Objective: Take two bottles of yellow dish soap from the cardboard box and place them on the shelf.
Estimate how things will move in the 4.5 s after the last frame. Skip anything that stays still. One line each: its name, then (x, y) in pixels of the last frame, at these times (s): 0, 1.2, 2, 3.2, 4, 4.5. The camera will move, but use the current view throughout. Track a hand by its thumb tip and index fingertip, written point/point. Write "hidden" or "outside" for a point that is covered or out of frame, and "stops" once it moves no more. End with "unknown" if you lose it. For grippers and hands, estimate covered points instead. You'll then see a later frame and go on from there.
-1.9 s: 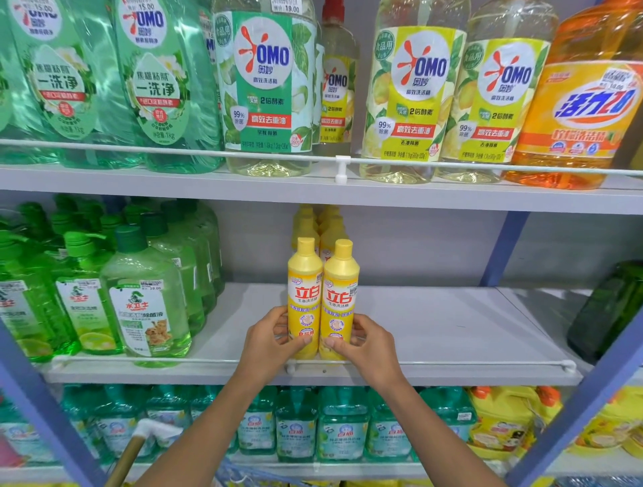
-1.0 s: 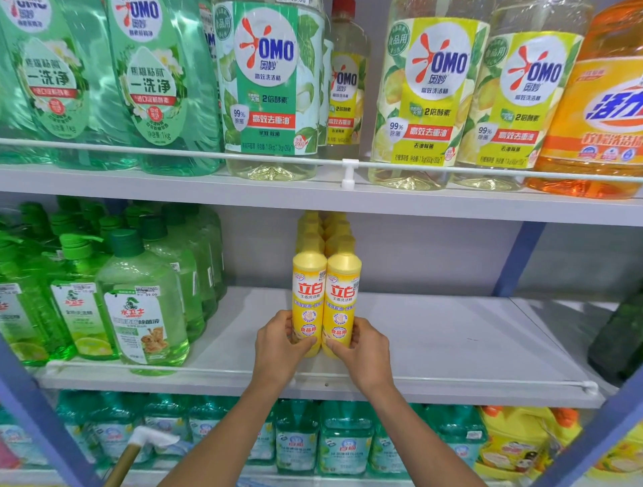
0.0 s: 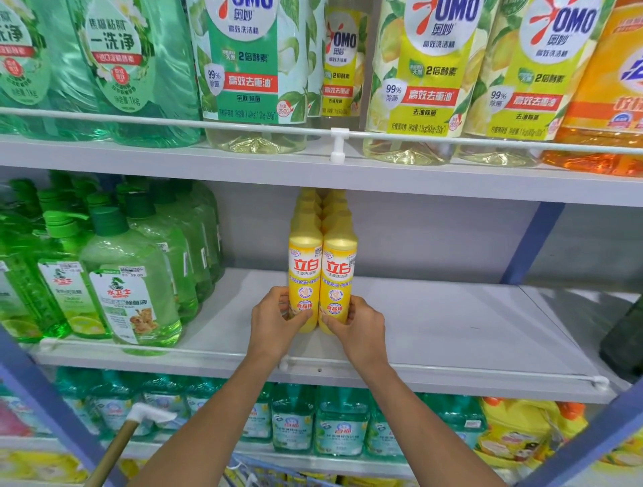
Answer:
yellow dish soap bottle: (304, 273) (304, 304) stops
yellow dish soap bottle: (337, 275) (337, 317) stops
left hand: (313, 311)/(296, 293) outside outside outside outside (304, 467)/(297, 424)
right hand: (321, 313)/(338, 300) outside outside outside outside (352, 486)/(358, 446)

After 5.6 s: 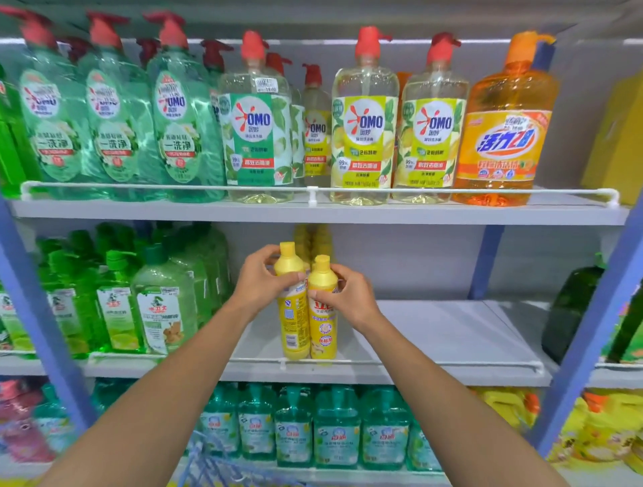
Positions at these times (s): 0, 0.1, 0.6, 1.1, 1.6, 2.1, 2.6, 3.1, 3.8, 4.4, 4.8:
left hand: (305, 277)/(293, 254) (308, 276)/(295, 254) (307, 289)/(293, 269) (310, 302)/(290, 284) (310, 329)/(293, 307) (311, 334)/(292, 314) (308, 335)/(289, 318) (305, 334)/(288, 316) (303, 336)/(288, 322) (288, 394)/(273, 351) outside/(297, 477)
right hand: (310, 293)/(321, 270) (310, 295)/(321, 270) (313, 293)/(329, 272) (316, 307)/(328, 285) (318, 326)/(330, 304) (319, 325)/(329, 304) (313, 328)/(329, 311) (317, 329)/(328, 309) (318, 332)/(329, 314) (310, 374)/(325, 352) outside/(349, 464)

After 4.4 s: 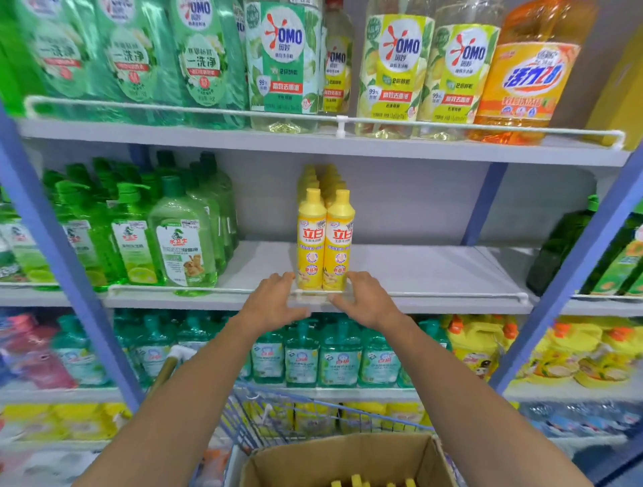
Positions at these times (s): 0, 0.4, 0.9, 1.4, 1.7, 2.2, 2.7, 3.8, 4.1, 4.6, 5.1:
yellow dish soap bottle: hidden outside outside outside outside outside (348, 406) (403, 231) (400, 241) (391, 240) (391, 240)
yellow dish soap bottle: hidden outside outside outside outside outside (374, 414) (432, 229) (422, 241) (416, 241) (416, 241)
left hand: (309, 316)/(291, 282) (344, 442)/(318, 382) outside outside outside outside (363, 404)/(343, 365) (414, 224)/(390, 199) (409, 236)/(392, 215) (396, 253)/(379, 234) (401, 256)/(381, 243)
right hand: (329, 300)/(339, 284) (361, 421)/(364, 370) outside/(399, 475) outside outside outside (365, 411)/(372, 376) (417, 220)/(425, 196) (409, 234)/(415, 212) (406, 245)/(416, 232) (414, 246)/(417, 236)

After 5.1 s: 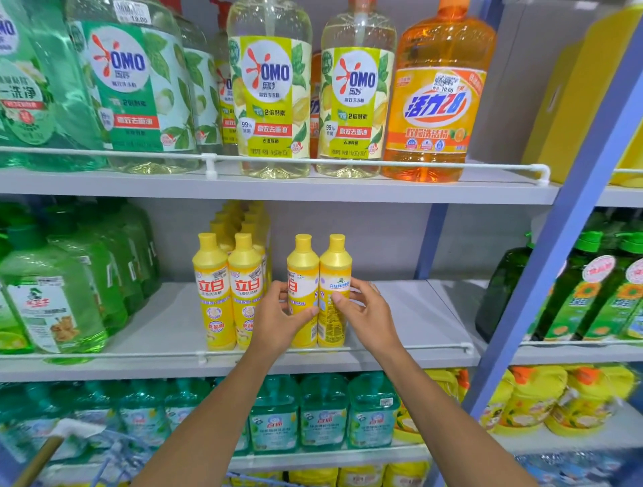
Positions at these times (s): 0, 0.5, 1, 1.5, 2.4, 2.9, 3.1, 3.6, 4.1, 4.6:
yellow dish soap bottle: (302, 291) (302, 292) (304, 291) (303, 291) (307, 281) (308, 251) (306, 245) stops
yellow dish soap bottle: (334, 291) (333, 292) (336, 291) (333, 290) (336, 280) (330, 250) (328, 245) stops
left hand: (319, 308)/(297, 293) (311, 319)/(299, 296) (321, 318)/(298, 302) (319, 324)/(298, 312) (319, 322)/(303, 305) (319, 285)/(303, 279) (317, 281)/(301, 271) stops
right hand: (333, 296)/(341, 282) (337, 295)/(341, 281) (337, 301)/(338, 285) (334, 311)/(336, 290) (324, 317)/(340, 308) (319, 287)/(333, 281) (317, 286)/(329, 279) (320, 286)/(330, 278) (321, 286)/(328, 275) (321, 285)/(328, 273)

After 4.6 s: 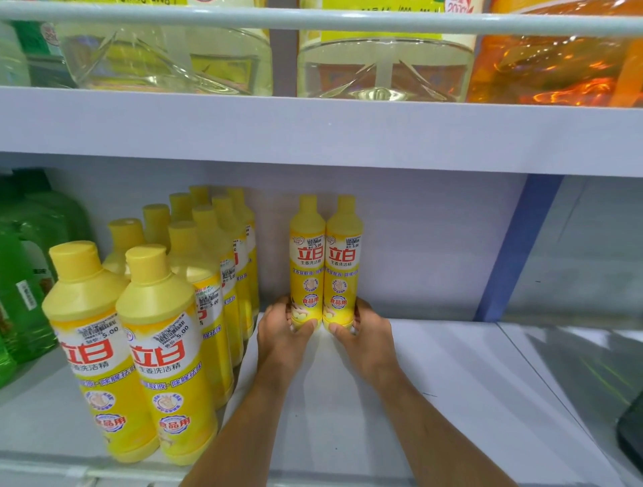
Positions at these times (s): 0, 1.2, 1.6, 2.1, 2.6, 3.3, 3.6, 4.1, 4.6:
yellow dish soap bottle: (307, 262) (305, 224) stops
yellow dish soap bottle: (343, 263) (341, 223) stops
left hand: (318, 320)/(300, 299) outside unknown
right hand: (330, 325)/(342, 305) outside unknown

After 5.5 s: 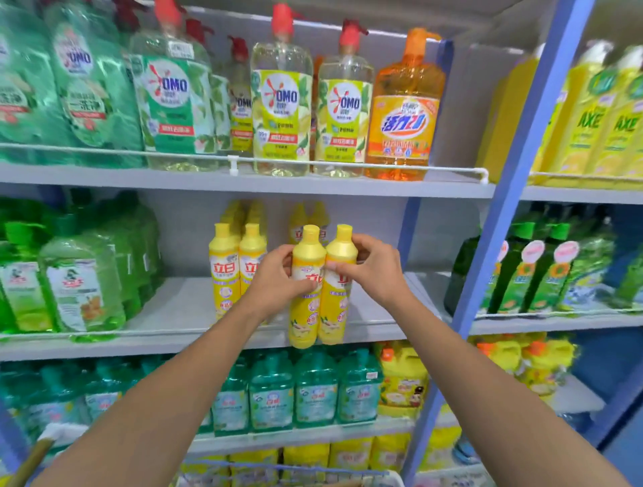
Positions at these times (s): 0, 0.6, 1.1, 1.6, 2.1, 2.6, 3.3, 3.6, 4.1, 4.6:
yellow dish soap bottle: (306, 287) (314, 271) (310, 271) (306, 260) (303, 248) stops
yellow dish soap bottle: (338, 285) (337, 271) (332, 274) (328, 262) (323, 249) stops
left hand: (317, 286)/(307, 254) (319, 275)/(304, 250) (319, 303)/(303, 285) (321, 293)/(301, 283) (317, 282)/(296, 276) (314, 282)/(296, 273) stops
right hand: (329, 264)/(340, 243) (323, 257)/(336, 240) (323, 313)/(334, 297) (317, 296)/(328, 288) (312, 283)/(323, 275) stops

